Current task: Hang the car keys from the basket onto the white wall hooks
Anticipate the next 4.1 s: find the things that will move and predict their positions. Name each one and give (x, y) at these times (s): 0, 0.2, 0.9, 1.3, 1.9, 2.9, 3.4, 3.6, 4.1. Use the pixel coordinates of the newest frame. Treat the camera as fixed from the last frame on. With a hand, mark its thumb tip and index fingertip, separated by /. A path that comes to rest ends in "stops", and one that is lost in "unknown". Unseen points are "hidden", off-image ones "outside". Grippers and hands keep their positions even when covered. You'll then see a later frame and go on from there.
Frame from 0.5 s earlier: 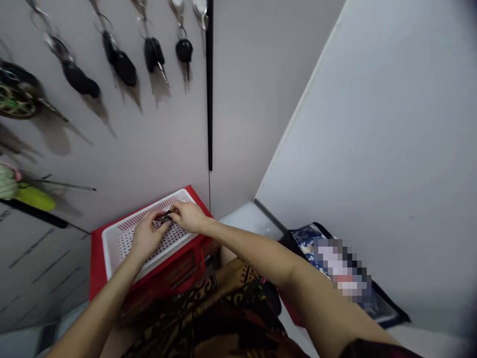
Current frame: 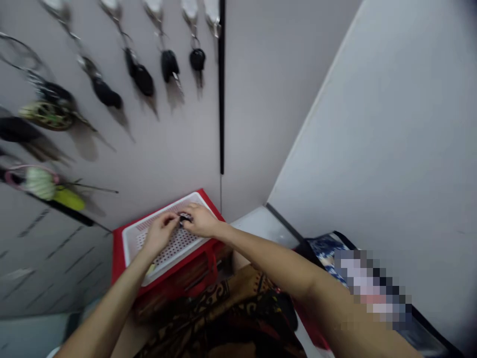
bunch of black-headed car keys: (184, 217) (176, 227) (170, 224) (173, 224) (171, 220) (190, 202) (202, 138) (208, 111) (218, 35)
left hand: (179, 219)/(180, 222) (177, 215)/(179, 219) (180, 228)/(178, 223) (179, 230)/(178, 226) (180, 224)/(180, 218) (181, 202)/(189, 204) (189, 143)/(197, 137) (194, 115)/(203, 107) (203, 54)/(214, 36)
right hand: (184, 222)/(177, 217) (179, 219)/(179, 223) (179, 211)/(178, 214) (178, 221)/(180, 218) (172, 214)/(175, 216) (188, 190)/(193, 197) (203, 125)/(207, 136) (210, 92)/(213, 107) (220, 4)/(218, 33)

